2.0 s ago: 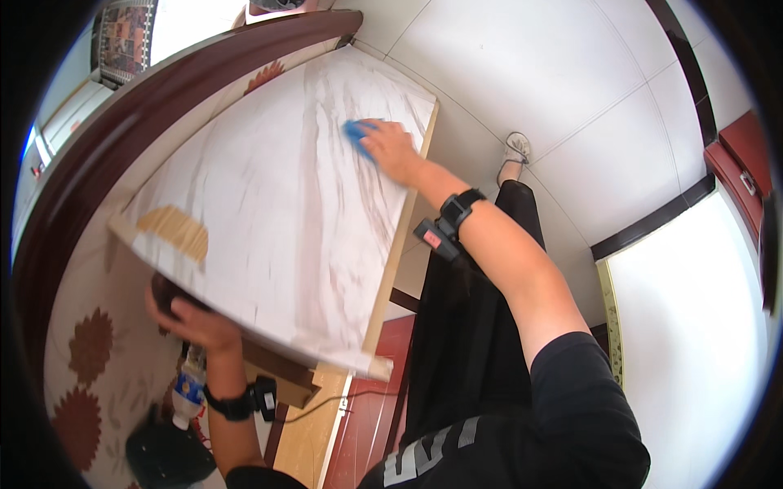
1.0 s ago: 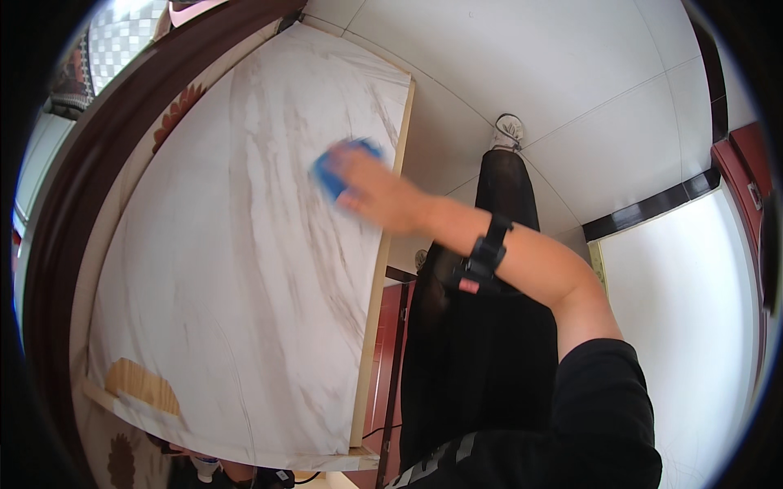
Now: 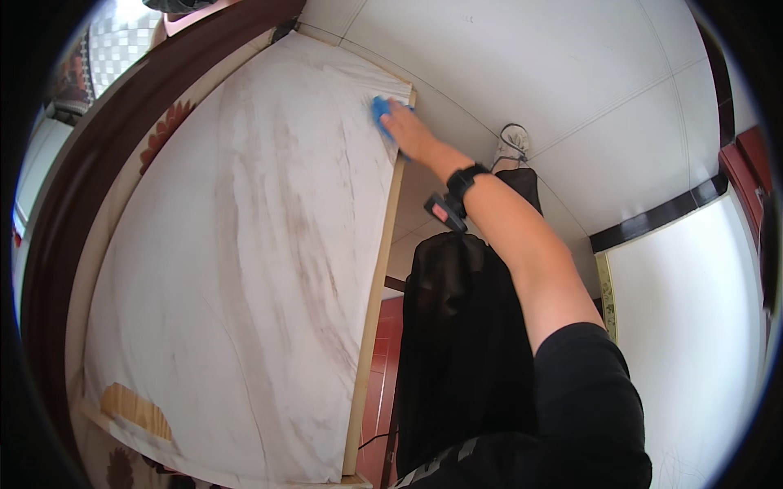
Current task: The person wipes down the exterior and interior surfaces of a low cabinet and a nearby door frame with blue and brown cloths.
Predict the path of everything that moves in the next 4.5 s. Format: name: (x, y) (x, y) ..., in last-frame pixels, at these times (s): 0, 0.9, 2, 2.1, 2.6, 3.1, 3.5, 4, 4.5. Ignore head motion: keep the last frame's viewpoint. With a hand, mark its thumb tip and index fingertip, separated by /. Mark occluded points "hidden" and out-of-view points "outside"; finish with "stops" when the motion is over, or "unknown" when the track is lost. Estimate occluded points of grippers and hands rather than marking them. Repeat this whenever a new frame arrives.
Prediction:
blue cloth: (382, 115) (522, 389) (391, 164) (399, 124) (401, 112) (399, 118) (406, 94) (368, 251) (354, 301)
brown cloth: hidden (139, 400) hidden hidden hidden hidden (317, 468) (324, 459) (325, 458)
right hand: (378, 126)/(379, 111) (579, 379)/(521, 376) (393, 171)/(387, 159) (402, 128)/(396, 117) (407, 115)/(399, 108) (404, 119)/(399, 111) (407, 96)/(406, 94) (379, 251)/(371, 252) (362, 293)/(352, 304)

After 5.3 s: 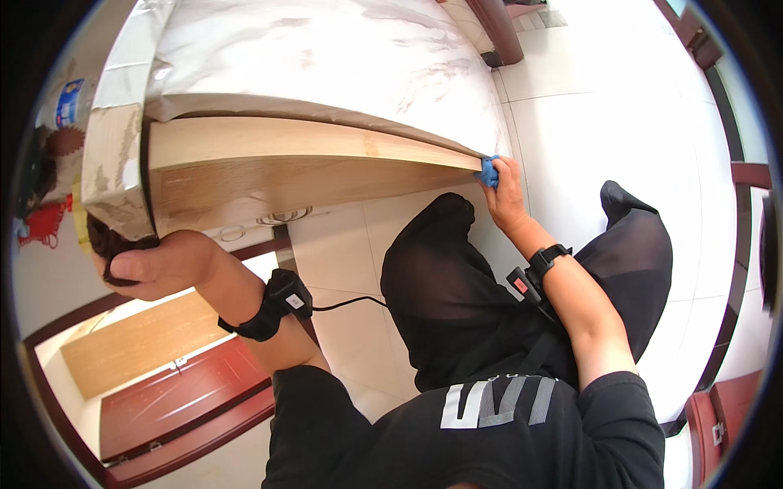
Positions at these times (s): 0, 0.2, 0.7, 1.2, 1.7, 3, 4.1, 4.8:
blue cloth: (487, 172) (468, 169) (460, 109) (492, 140) (485, 90) (488, 122) (494, 105) outside
brown cloth: (114, 247) (118, 246) hidden hidden hidden hidden (166, 69) (449, 158)
right hand: (486, 181)/(493, 161) (462, 181)/(470, 153) (462, 119)/(468, 101) (493, 127)/(491, 132) (485, 88)/(485, 88) (485, 116)/(490, 119) (504, 80)/(494, 89) outside

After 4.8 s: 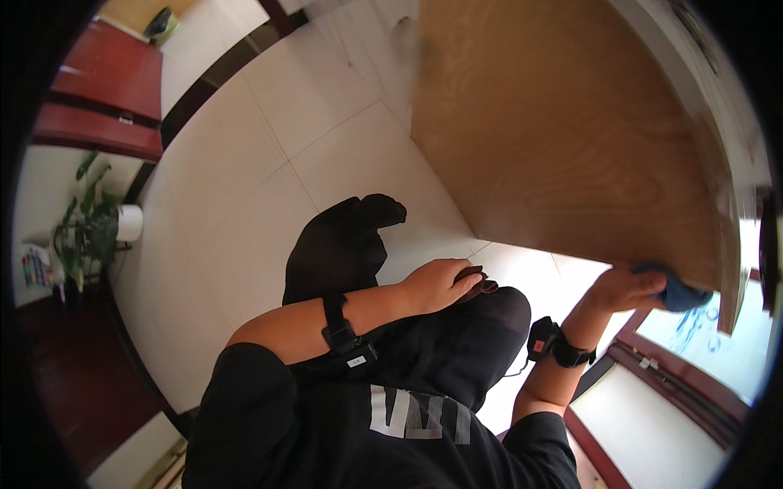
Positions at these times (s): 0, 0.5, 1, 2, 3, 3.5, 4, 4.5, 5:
blue cloth: (675, 290) (635, 310) (686, 364) (628, 276) hidden hidden hidden (705, 432) hidden
brown cloth: (475, 282) (451, 251) (438, 262) (510, 285) (717, 362) (733, 330) (736, 317) (732, 279) (727, 291)
left hand: (480, 279)/(470, 279) (454, 250)/(444, 256) (446, 272)/(436, 263) (522, 301)/(503, 285) (725, 360)/(717, 352) (737, 332)/(733, 318) (741, 315)/(736, 303) (737, 277)/(731, 265) (731, 291)/(725, 282)
right hand: (664, 282)/(702, 283) (665, 317)/(674, 304) (745, 320)/(736, 305) (654, 253)/(631, 256) unknown

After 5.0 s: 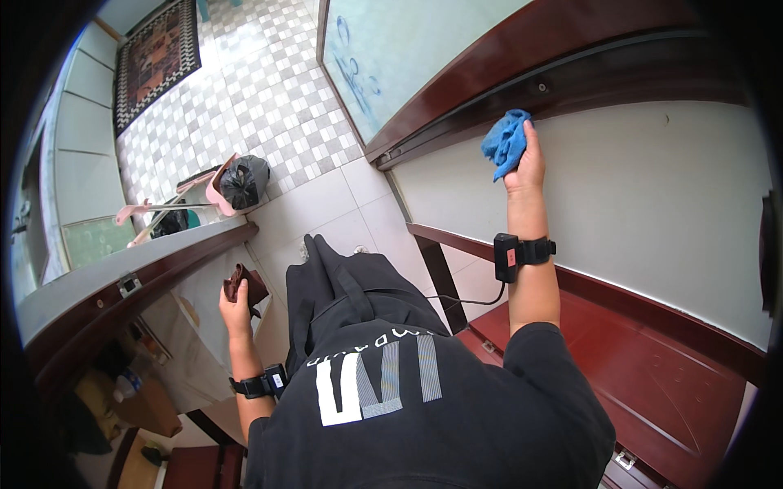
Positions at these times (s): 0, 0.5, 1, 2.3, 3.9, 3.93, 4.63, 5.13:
blue cloth: (505, 142) (496, 137) (639, 71) (374, 134) (261, 176) (255, 183) (164, 292) (157, 301)
brown cloth: (245, 287) (249, 292) (247, 285) (191, 352) hidden hidden hidden hidden
left hand: (244, 281)/(241, 277) (246, 288)/(243, 284) (246, 282)/(243, 278) (185, 343)/(181, 345) unknown
right hand: (530, 124)/(518, 120) (515, 123)/(505, 119) (640, 63)/(658, 62) (391, 95)/(357, 108) (243, 156)/(238, 168) (237, 170)/(233, 179) (174, 295)/(166, 285) (165, 302)/(156, 293)

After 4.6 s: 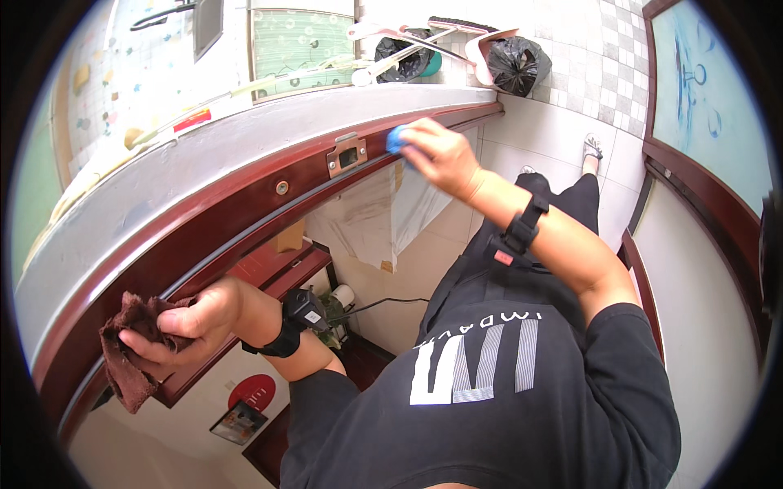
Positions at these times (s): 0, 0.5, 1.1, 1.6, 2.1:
left hand: (162, 319)/(118, 327) (160, 320)/(117, 319) (158, 316)/(116, 319) (161, 315)/(119, 314) (157, 314)/(121, 311)
right hand: (408, 150)/(405, 136) (394, 155)/(389, 140) (396, 142)/(397, 131) (394, 159)/(391, 143) (395, 149)/(395, 137)

